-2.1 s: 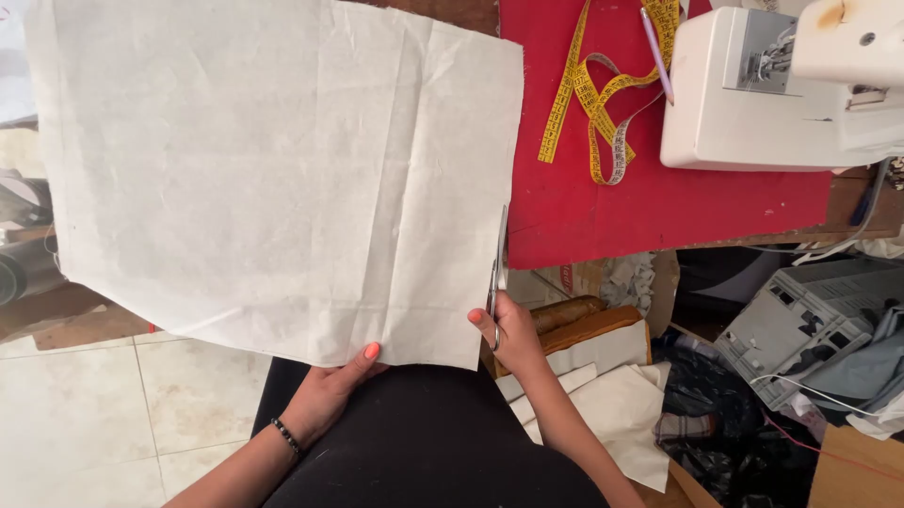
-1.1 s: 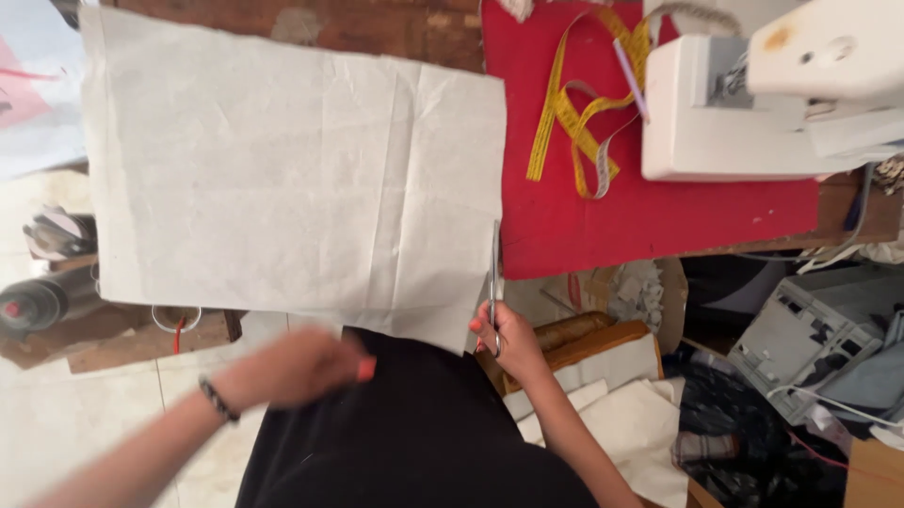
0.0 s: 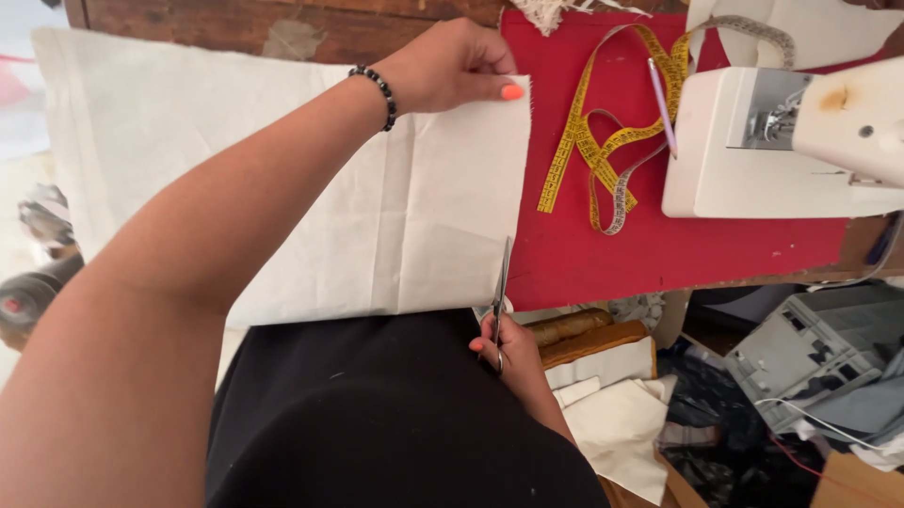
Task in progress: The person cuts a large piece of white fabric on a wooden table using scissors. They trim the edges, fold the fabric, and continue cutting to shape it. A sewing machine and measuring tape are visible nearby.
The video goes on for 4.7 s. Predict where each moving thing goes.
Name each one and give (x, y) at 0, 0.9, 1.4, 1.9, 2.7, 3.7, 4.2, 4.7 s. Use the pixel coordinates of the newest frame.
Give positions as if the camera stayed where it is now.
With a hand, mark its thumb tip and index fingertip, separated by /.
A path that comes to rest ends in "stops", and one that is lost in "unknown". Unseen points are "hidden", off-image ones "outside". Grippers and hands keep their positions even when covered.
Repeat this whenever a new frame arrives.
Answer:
large white fabric: (290, 190) (290, 179) (285, 184) (284, 179) (273, 179) (261, 181) (263, 187) (263, 190)
metal scissors: (501, 299) (509, 282) (511, 280) (515, 261) (510, 253) (506, 231) (508, 228) (510, 209)
left hand: (520, 92)/(498, 93) (518, 79)/(498, 85) (516, 76)/(497, 83) (509, 63)/(492, 75) (505, 53)/(487, 64) (491, 54)/(478, 68) (487, 60)/(489, 56) (487, 61)/(488, 57)
right hand: (472, 340)/(488, 342) (482, 325)/(500, 324) (481, 324)/(501, 326) (487, 307)/(507, 305) (479, 297)/(502, 298) (475, 274)/(497, 276) (471, 280)/(496, 277) (475, 259)/(498, 254)

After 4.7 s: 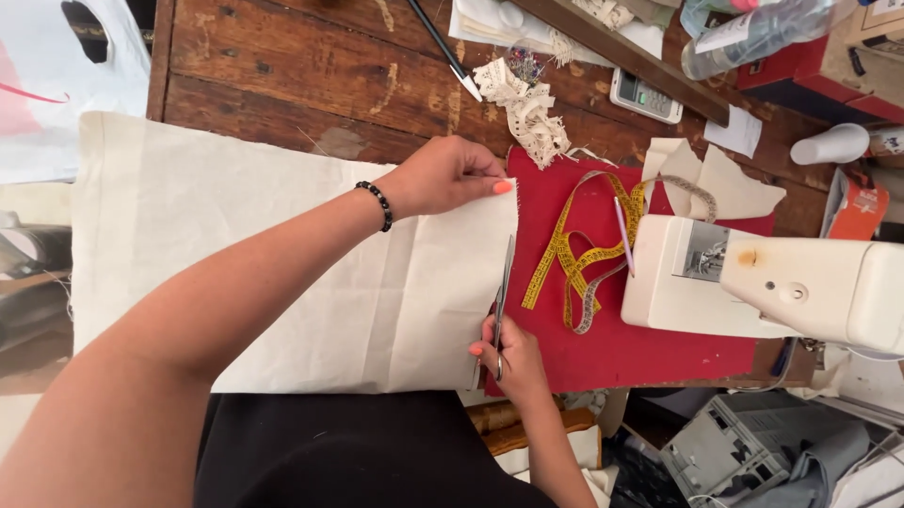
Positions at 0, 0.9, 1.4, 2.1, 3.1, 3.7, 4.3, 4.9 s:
large white fabric: (294, 265) (292, 264) (292, 267) (292, 269) (300, 284) (289, 335) (357, 228) (354, 234)
metal scissors: (501, 303) (503, 284) (504, 279) (508, 267) (564, 246) (543, 340) (485, 360) (499, 382)
left hand: (506, 190)/(506, 186) (506, 188)/(504, 185) (505, 192)/(504, 188) (507, 195)/(505, 192) (513, 212)/(516, 201) (105, 225)/(116, 199) (523, 125)/(520, 133) outside
right hand: (468, 346)/(485, 342) (468, 327)/(486, 323) (470, 326)/(485, 321) (474, 313)/(489, 307) (513, 282)/(530, 266) (488, 398)/(487, 382) (442, 388)/(444, 400) (457, 387)/(463, 391)

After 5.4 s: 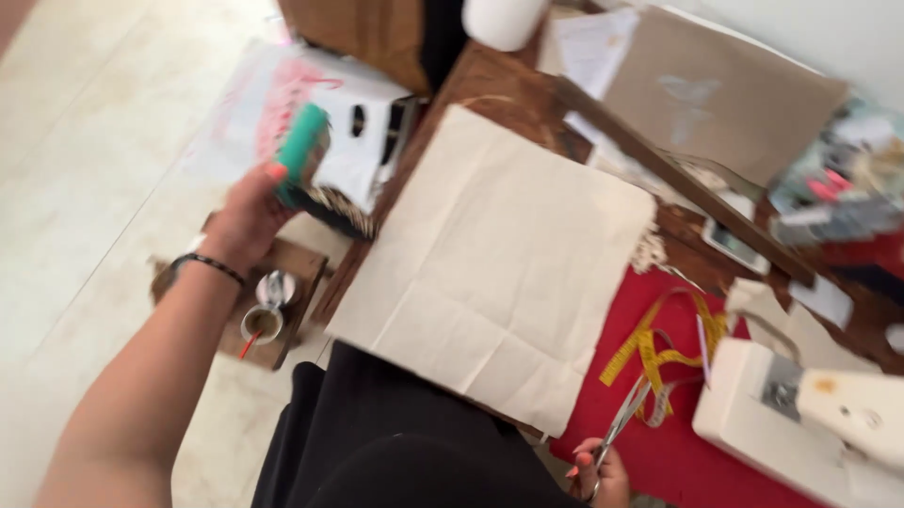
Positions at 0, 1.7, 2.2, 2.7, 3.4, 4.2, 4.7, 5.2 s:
large white fabric: (494, 268) (494, 268) (494, 268) (494, 268) (459, 301) (455, 308) stops
metal scissors: (613, 435) (707, 395) (614, 472) (572, 500) (546, 501) (544, 490) stops
black and gold sequined pouch: (339, 212) (629, 312) stops
right hand: (582, 450)/(580, 455) (672, 393)/(664, 385) (564, 466)/(578, 467) outside outside outside outside outside

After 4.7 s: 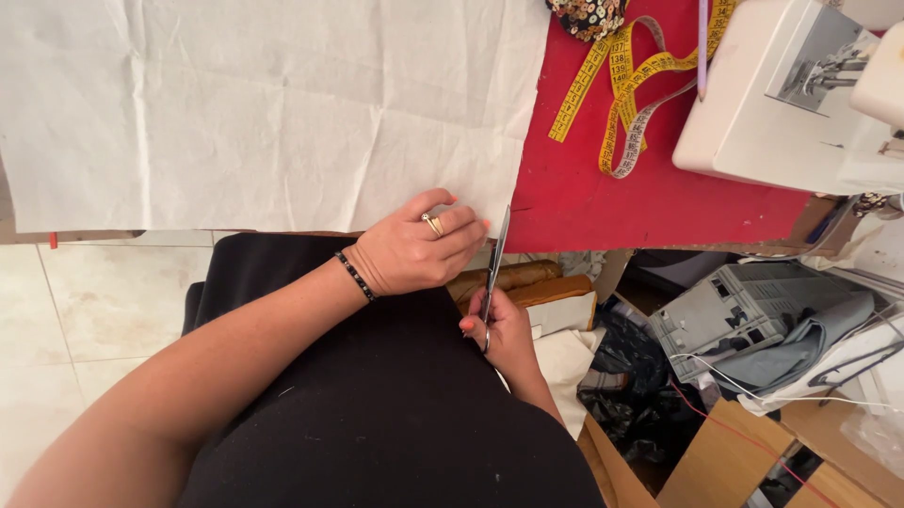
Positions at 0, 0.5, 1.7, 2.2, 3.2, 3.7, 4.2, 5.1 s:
large white fabric: (268, 85) (268, 89) (270, 79) (266, 75) (262, 60) (260, 59) (260, 51) (257, 32)
metal scissors: (493, 277) (492, 283) (495, 279) (499, 262) (501, 248) (504, 245) (508, 242) (509, 228)
right hand: (458, 320)/(473, 312) (456, 323)/(471, 320) (460, 325)/(473, 316) (466, 306)/(478, 303) (468, 294)/(481, 288) (470, 285)/(482, 287) (472, 290)/(484, 288) (474, 266)/(484, 279)

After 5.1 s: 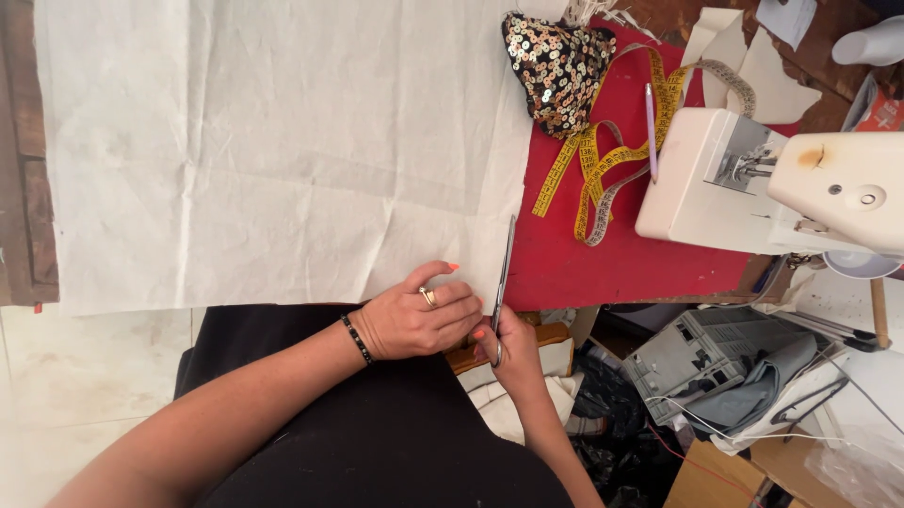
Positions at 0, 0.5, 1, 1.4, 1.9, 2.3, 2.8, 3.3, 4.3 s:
large white fabric: (285, 130) (285, 143) (282, 162) (281, 159) (285, 164) (285, 167) (288, 175) stops
metal scissors: (501, 291) (499, 296) (489, 307) (486, 308) (487, 303) (486, 304) (490, 300) (489, 304) (494, 295)
left hand: (477, 317)/(473, 318) (472, 349)/(468, 349) (463, 366)/(461, 366) (459, 369)/(459, 368) (457, 383)/(454, 383) (454, 384)/(450, 383) (453, 398)/(450, 397) (451, 402)/(446, 400) (445, 394)/(434, 401)
right hand: (471, 327)/(479, 337) (470, 344)/(471, 328) (458, 346)/(464, 341) (455, 346)/(461, 353) (460, 338)/(464, 321) (458, 340)/(465, 334) (467, 340)/(467, 327) (466, 338)/(465, 331) (470, 329)/(475, 334)

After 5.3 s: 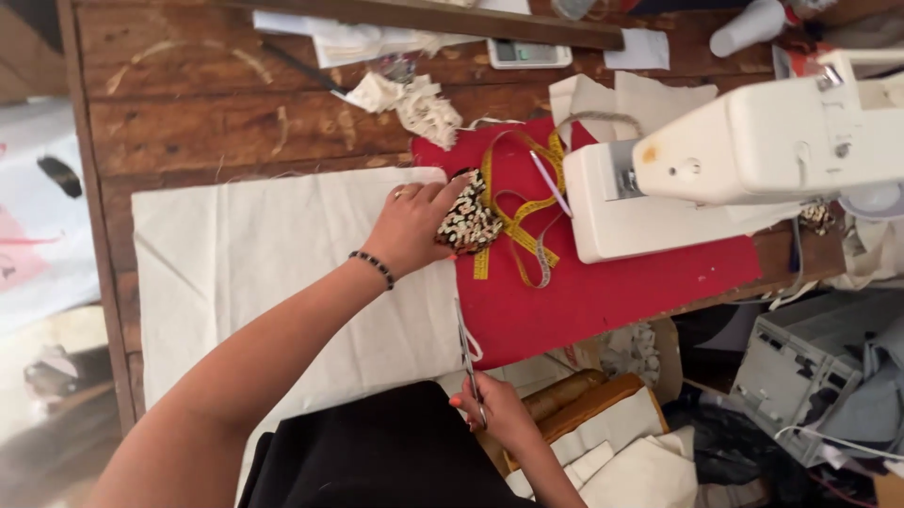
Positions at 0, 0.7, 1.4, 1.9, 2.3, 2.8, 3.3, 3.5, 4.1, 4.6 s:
large white fabric: (297, 303) (298, 291) (228, 310) (178, 327) (180, 320) (151, 330) (148, 335) (148, 337) (134, 350) (134, 356)
metal scissors: (468, 363) (469, 362) (475, 370) (463, 341) (457, 338) (447, 330) (440, 321) (443, 318) (434, 305) (432, 297)
black and gold sequined pouch: (468, 216) (499, 107) stops
left hand: (452, 252)/(464, 177) (428, 202)/(414, 168) (405, 173)/(396, 184) (361, 128)/(367, 132) (362, 120)/(327, 147) (349, 125)/(322, 152) (338, 124)/(298, 153) (334, 123)/(293, 155) (329, 139)/(305, 168) (325, 144)/(303, 174)
right hand: (457, 392)/(470, 403) (458, 392)/(472, 400) (445, 412)/(481, 396) (434, 394)/(456, 362) (434, 389)/(458, 371) (430, 394)/(451, 364) (415, 378)/(443, 353) (418, 372)/(447, 351) (413, 366)/(436, 329) (414, 361)/(439, 331)

